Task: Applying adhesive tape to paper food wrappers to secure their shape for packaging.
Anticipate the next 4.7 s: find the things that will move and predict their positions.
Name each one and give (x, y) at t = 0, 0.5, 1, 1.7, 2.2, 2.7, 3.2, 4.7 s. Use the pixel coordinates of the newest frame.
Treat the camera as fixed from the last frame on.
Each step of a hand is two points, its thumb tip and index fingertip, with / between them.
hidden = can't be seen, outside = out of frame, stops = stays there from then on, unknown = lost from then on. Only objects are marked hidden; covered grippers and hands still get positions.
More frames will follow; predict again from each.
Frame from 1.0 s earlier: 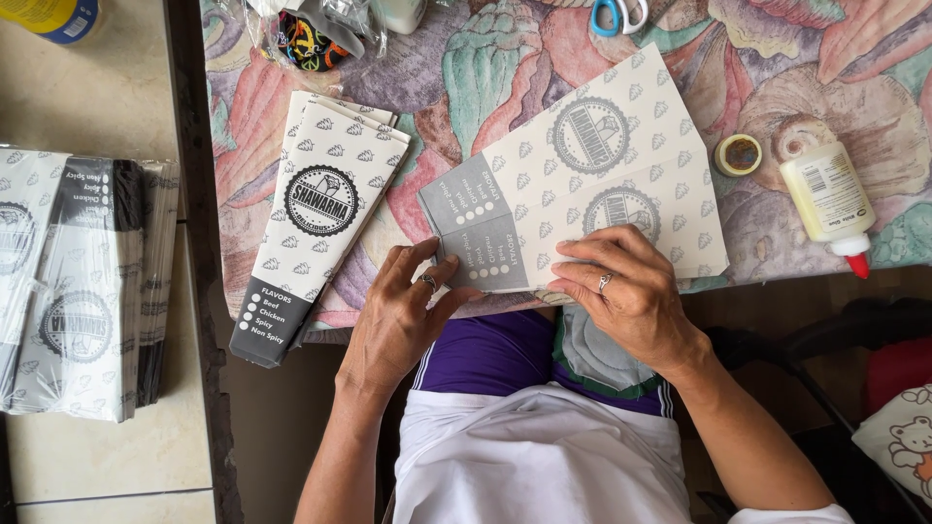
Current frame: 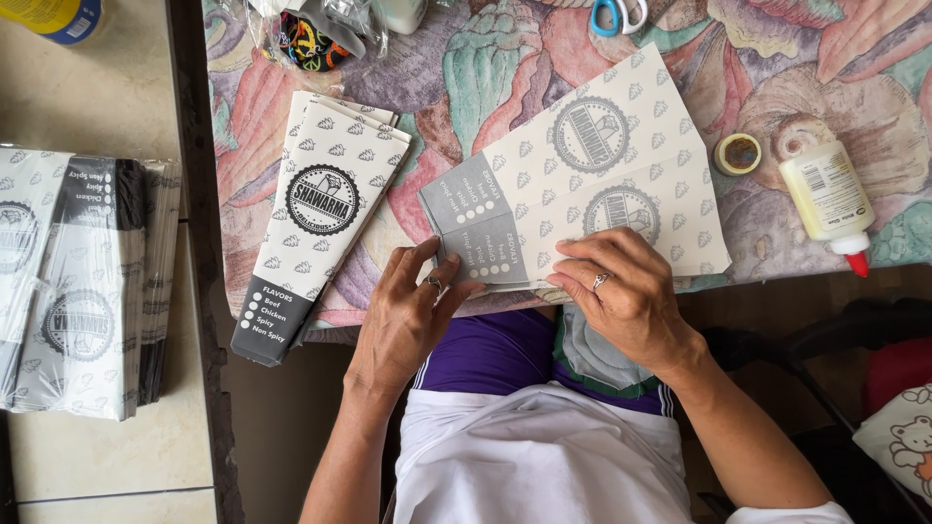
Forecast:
left hand: (476, 281)/(458, 261) (482, 293)/(456, 259) (473, 284)/(464, 283) (476, 292)/(463, 283) (467, 281)/(462, 285) (470, 272)/(459, 277) (469, 273)/(461, 279) (485, 315)/(513, 276)
right hand: (552, 272)/(555, 271) (528, 275)/(530, 278) (531, 273)/(532, 277) (529, 273)/(534, 280) (532, 277)/(535, 282) (527, 261)/(533, 268) (531, 266)/(536, 267) (572, 267)/(585, 267)

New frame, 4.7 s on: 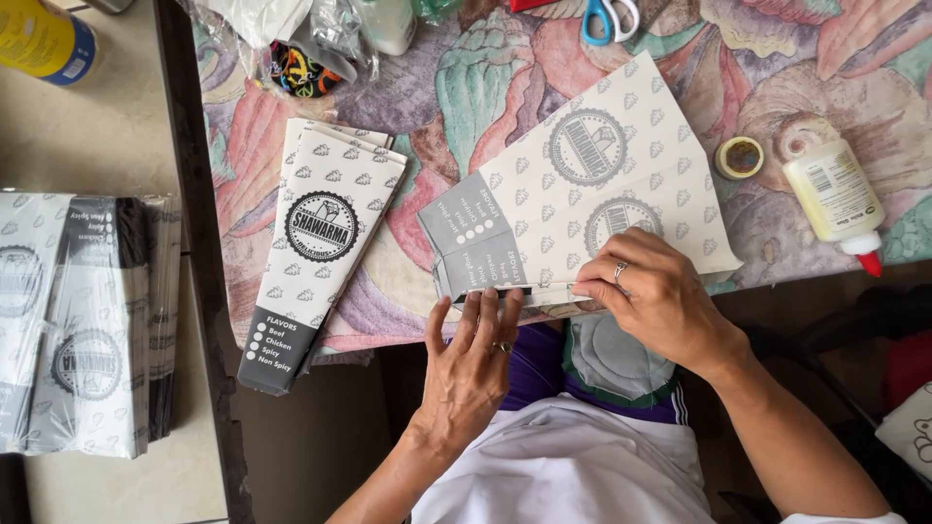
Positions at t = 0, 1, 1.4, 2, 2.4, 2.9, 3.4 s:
left hand: (488, 333)/(513, 293) (510, 320)/(572, 285) (512, 316)/(580, 280) (512, 322)/(584, 280) (502, 317)/(587, 279) stops
right hand: (573, 281)/(586, 281) (616, 279)/(627, 278) (617, 272)/(629, 270) (651, 275)/(665, 271) (649, 269)/(663, 267) (668, 268)/(688, 268) (703, 262)/(722, 254)

